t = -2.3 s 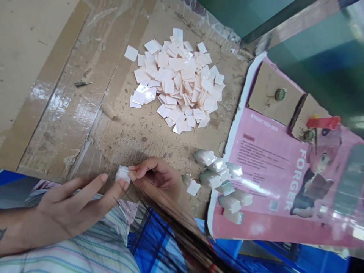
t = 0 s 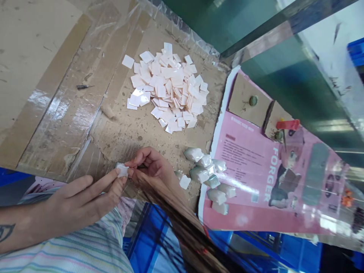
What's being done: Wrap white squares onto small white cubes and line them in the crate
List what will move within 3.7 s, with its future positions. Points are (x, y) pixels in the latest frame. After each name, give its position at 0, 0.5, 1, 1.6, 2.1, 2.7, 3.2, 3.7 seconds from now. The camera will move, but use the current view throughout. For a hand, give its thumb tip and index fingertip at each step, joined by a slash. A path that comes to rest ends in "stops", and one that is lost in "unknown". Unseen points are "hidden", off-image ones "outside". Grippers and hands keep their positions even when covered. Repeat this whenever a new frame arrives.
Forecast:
left hand: (109, 200)/(122, 189) (103, 196)/(121, 194) (104, 197)/(119, 192) (111, 194)/(121, 187) (107, 189)/(119, 186) (105, 190)/(115, 187) (113, 186)/(122, 185) (109, 187)/(120, 185)
right hand: (120, 174)/(134, 165) (124, 172)/(137, 167) (127, 173)/(138, 168) (130, 174)/(142, 167) (132, 173)/(146, 168) (132, 174)/(144, 166) (132, 174)/(146, 168) (130, 175)/(143, 167)

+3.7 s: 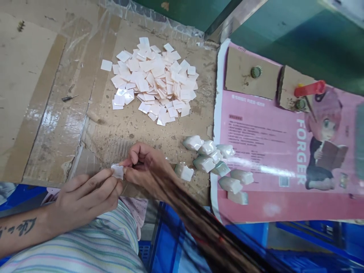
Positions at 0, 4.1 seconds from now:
small white cube with white square cover: (117, 171) (218, 179)
left hand: (112, 190)/(121, 187) (34, 123)/(32, 107)
right hand: (122, 174)/(136, 165) (141, 121)/(140, 116)

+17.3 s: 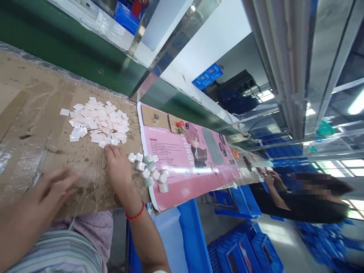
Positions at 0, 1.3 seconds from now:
right hand: (110, 154)/(102, 146) (92, 190)/(87, 182)

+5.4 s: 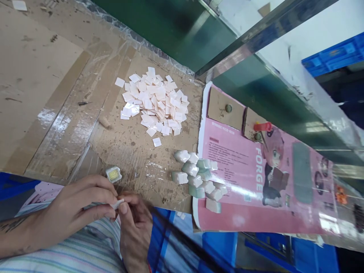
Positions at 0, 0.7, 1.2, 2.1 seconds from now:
thin white square: (118, 204) (117, 209) (117, 192) (110, 209)
left hand: (109, 203)/(114, 204) (111, 216)/(118, 206) (99, 180)/(101, 168) (96, 201)/(107, 199)
right hand: (121, 202)/(118, 201) (109, 216)/(102, 214) (121, 208)/(112, 202) unknown

